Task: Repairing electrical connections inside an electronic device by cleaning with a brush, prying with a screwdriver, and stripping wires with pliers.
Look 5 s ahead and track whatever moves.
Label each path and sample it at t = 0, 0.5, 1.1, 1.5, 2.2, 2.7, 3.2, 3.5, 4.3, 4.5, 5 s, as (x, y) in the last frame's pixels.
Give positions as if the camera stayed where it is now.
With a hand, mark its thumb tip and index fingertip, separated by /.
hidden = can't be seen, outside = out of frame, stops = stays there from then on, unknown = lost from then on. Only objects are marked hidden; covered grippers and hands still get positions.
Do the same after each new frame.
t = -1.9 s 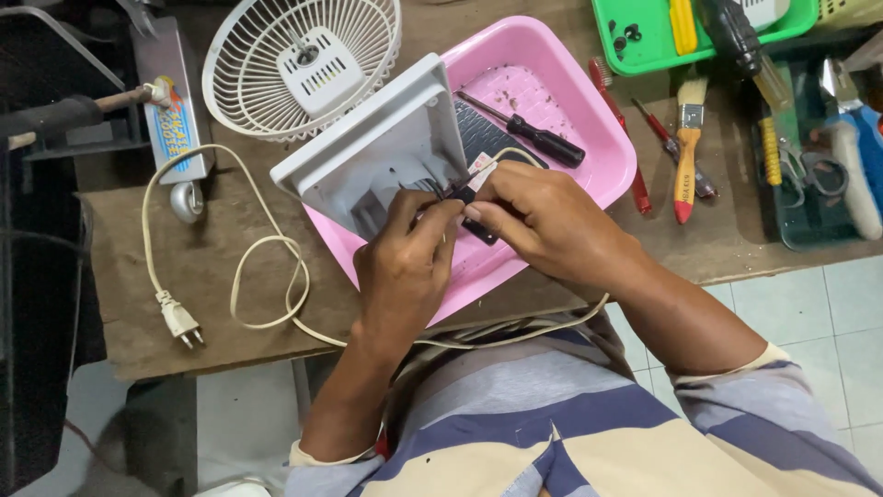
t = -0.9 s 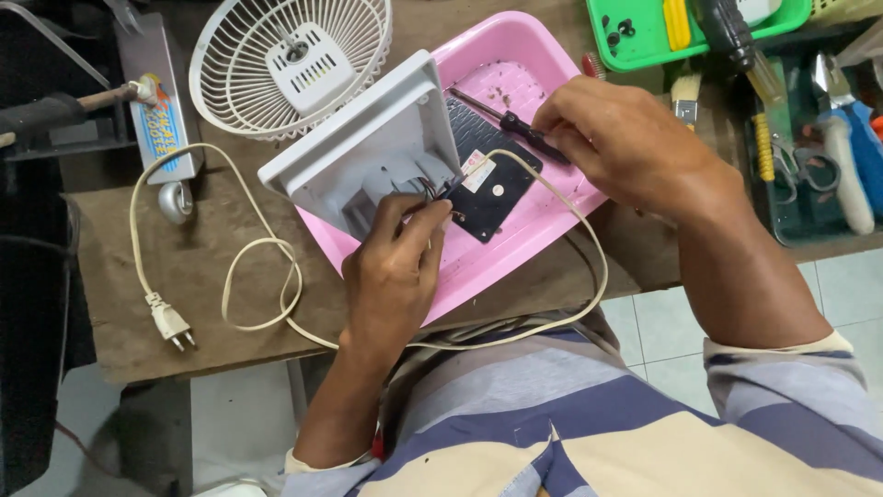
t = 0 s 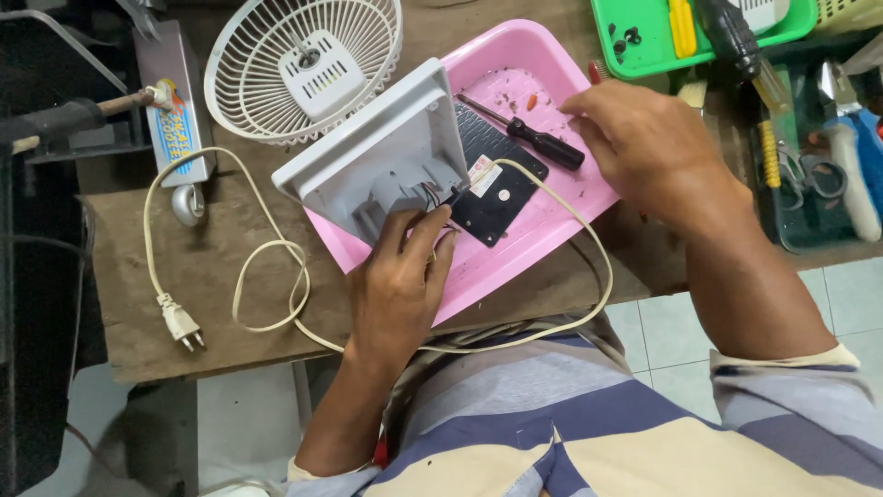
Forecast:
orange-handled needle-nose pliers: outside outside outside outside outside outside outside (624, 297) (504, 320) stops
bundle of thin coloured fan wires: (435, 197) (447, 205) (434, 220) (434, 220) (434, 220) (437, 219) (455, 217) stops
left hand: (448, 234)/(444, 212) (442, 233)/(440, 233) (376, 274)/(372, 296) (386, 276)/(381, 312) (396, 278)/(387, 301) (416, 262)/(410, 293) (550, 279)/(538, 252) (608, 316)/(612, 269) (518, 330)/(523, 304) (513, 327)/(517, 299) (526, 326)/(526, 306)
right hand: (581, 127)/(566, 113) outside outside outside outside outside (823, 189)/(868, 144) (667, 312)/(638, 274) outside outside outside

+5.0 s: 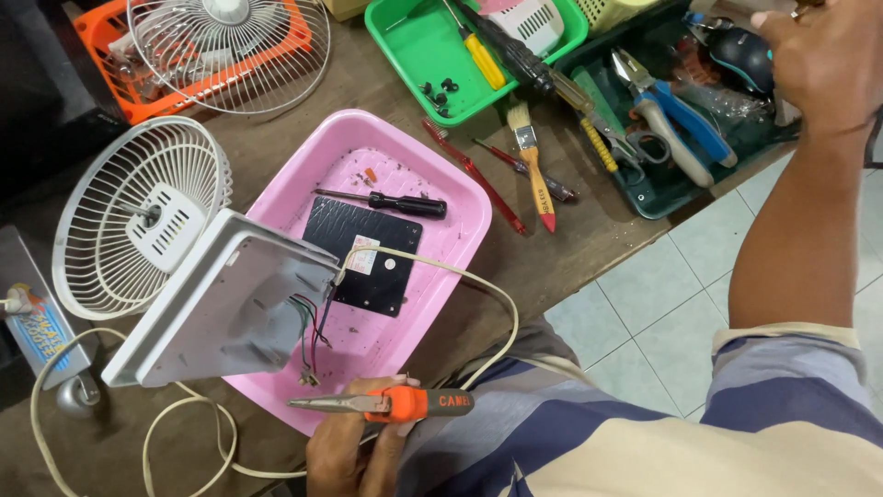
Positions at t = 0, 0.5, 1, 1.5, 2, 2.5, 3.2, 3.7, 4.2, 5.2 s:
orange-handled needle-nose pliers: (397, 403) (404, 399) (414, 395) (411, 381) (457, 360) (422, 394) (397, 424) (395, 421) (400, 414) (422, 370)
bundle of thin coloured fan wires: (309, 327) (309, 327) (309, 327) (309, 327) (309, 327) (286, 343) (301, 338) (299, 342) (298, 342) (299, 323)
small translucent plastic case with label: (678, 23) (698, 23) (680, 47) (680, 47) hidden hidden hidden hidden hidden hidden
left hand: (405, 411)/(406, 387) (411, 408)/(411, 382) (416, 405)/(418, 380) (414, 398)/(413, 366) (454, 388)/(450, 366) (312, 383)/(286, 364) (310, 375)/(312, 359) (309, 380)/(313, 368) (308, 380)/(313, 368) (298, 357)/(311, 354)
right hand: (756, 7)/(789, 15) (735, 28)/(750, 17) (737, 22)/(730, 25) (616, 153)/(605, 140) (478, 384)/(451, 347) (456, 403)/(425, 383) (431, 419)/(407, 425) (428, 412)/(408, 425) (431, 404)/(420, 423) (456, 378)/(446, 384)

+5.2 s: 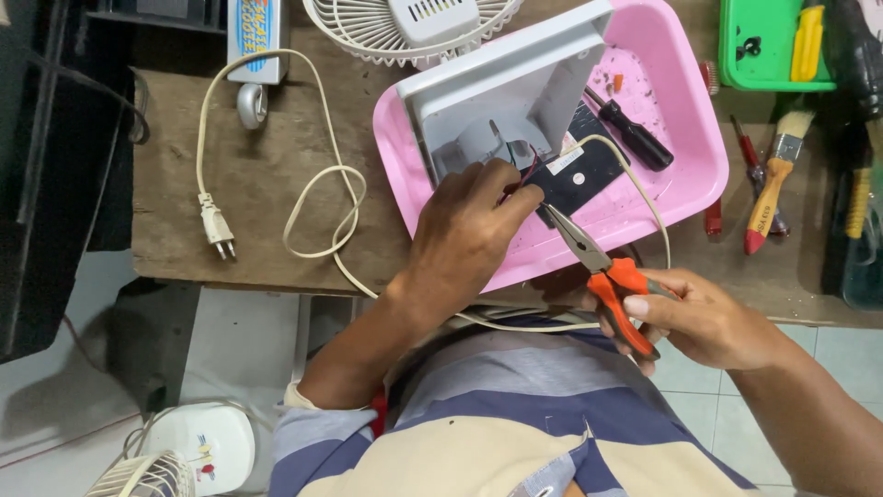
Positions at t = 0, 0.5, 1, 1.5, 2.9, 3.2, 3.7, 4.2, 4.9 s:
orange-handled needle-nose pliers: (613, 277) (627, 255) (624, 275) (586, 313) (557, 341) (651, 308) (595, 308) (572, 311) (574, 311)
left hand: (504, 191)/(529, 195) (507, 185)/(527, 194) (494, 187)/(530, 188) (517, 189)/(535, 189) (502, 188)/(522, 180) (501, 195)/(511, 180) (520, 188)/(538, 191) (525, 190)/(525, 201) (531, 196)/(526, 203)
right hand: (627, 306)/(584, 307) (634, 287)/(649, 237) (619, 297)/(607, 259) (620, 325)/(559, 326) (573, 363)/(528, 350) (686, 321)/(619, 325) (625, 314)/(561, 306) (584, 336)/(550, 320) (593, 327)/(549, 315)

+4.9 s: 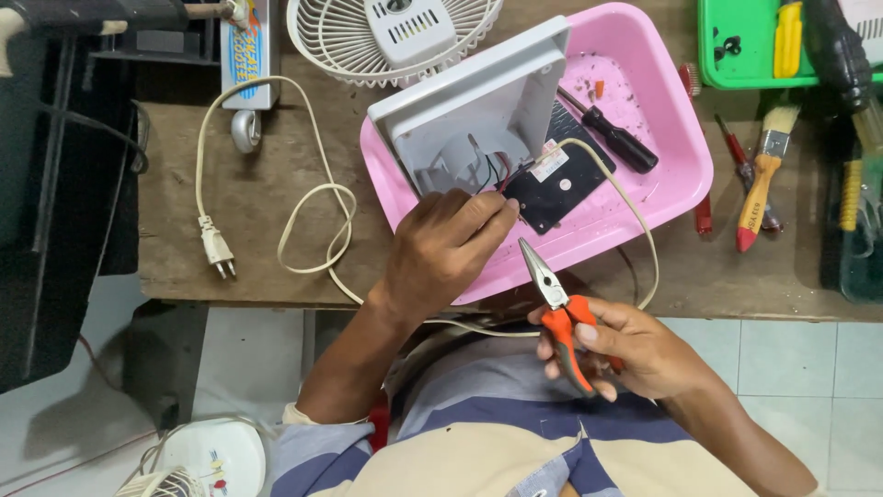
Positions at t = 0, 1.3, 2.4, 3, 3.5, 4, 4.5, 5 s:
orange-handled needle-nose pliers: (566, 315) (577, 298) (575, 299) (584, 292) (595, 284) (578, 298) (581, 295) (604, 266)
left hand: (508, 205)/(506, 212) (507, 207)/(503, 211) (505, 214)/(506, 213) (500, 207)/(512, 205) (498, 205)/(511, 207) (496, 207)/(511, 210) (496, 207)/(511, 210) (489, 204)/(502, 218)
right hand: (584, 330)/(542, 320) (601, 301)/(554, 316) (602, 309)/(555, 321) (602, 306)/(564, 310) (590, 302)/(589, 312) (609, 305)/(558, 312) (607, 303)/(559, 310) (612, 288)/(605, 241)

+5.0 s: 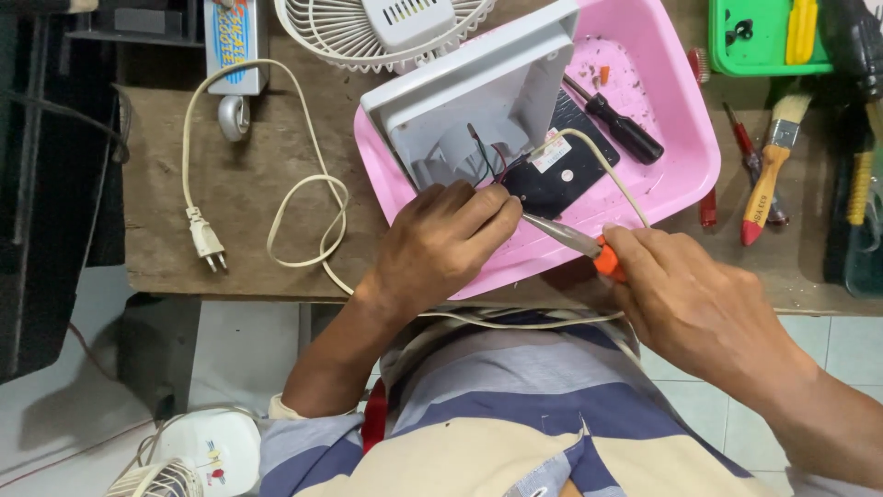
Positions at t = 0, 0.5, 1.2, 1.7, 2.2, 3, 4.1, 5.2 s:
orange-handled needle-nose pliers: (608, 257) (582, 297) (584, 287) (605, 272) (709, 164) (621, 146) (615, 135) (615, 135)
bundle of thin coloured fan wires: (493, 166) (496, 165) (494, 163) (494, 165) (496, 160) (500, 158) stops
left hand: (491, 193)/(505, 207) (503, 199)/(513, 201) (500, 198)/(512, 203) (494, 198)/(512, 202) (509, 198)/(514, 196) (503, 178)/(508, 172) (517, 186)/(523, 182) (512, 188)/(516, 173)
right hand: (616, 279)/(611, 232) (603, 313)/(563, 310) (600, 300)/(571, 311) (603, 294)/(589, 268) (700, 181)/(715, 143) (616, 171)/(643, 149) (546, 170)/(546, 180) (529, 188)/(527, 180)

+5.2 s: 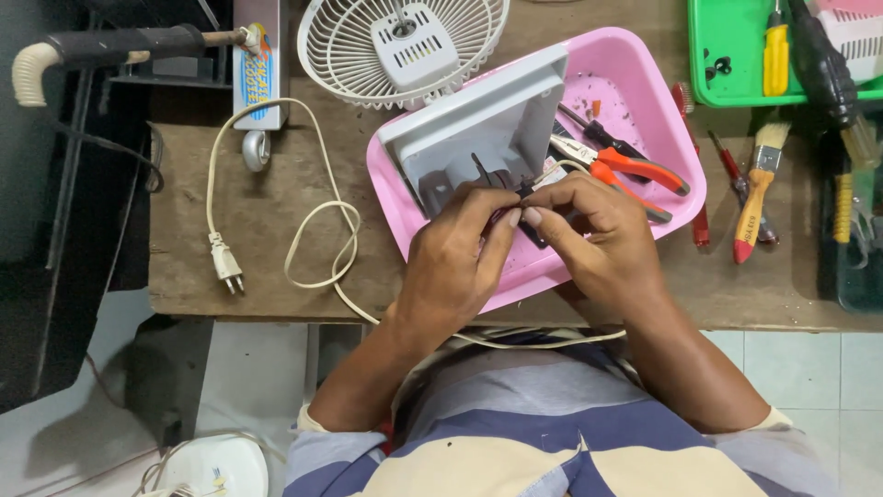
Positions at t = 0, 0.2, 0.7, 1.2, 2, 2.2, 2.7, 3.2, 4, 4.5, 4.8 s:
bundle of thin coloured fan wires: (508, 186) (508, 183) (508, 183) (504, 183) (504, 184) (502, 185) (502, 184) (502, 187) (499, 189) (510, 203) (506, 207)
left hand: (514, 212)/(518, 198) (512, 214)/(518, 191) (512, 213)/(518, 208) (507, 212)/(516, 208) (510, 214)/(509, 213) (495, 210)/(493, 206) (502, 215)/(504, 198) (507, 222)/(505, 204) (541, 249)/(532, 257) (491, 260)/(470, 235) (515, 273)/(496, 235)
right hand: (530, 212)/(529, 205) (529, 213)/(528, 212) (529, 205)/(524, 207) (514, 215)/(520, 212) (512, 215)/(516, 215) (517, 213)/(519, 216) (532, 211)/(532, 207) (542, 214)/(537, 211) (544, 270)/(544, 263) (626, 268)/(632, 279) (619, 314)/(630, 320)

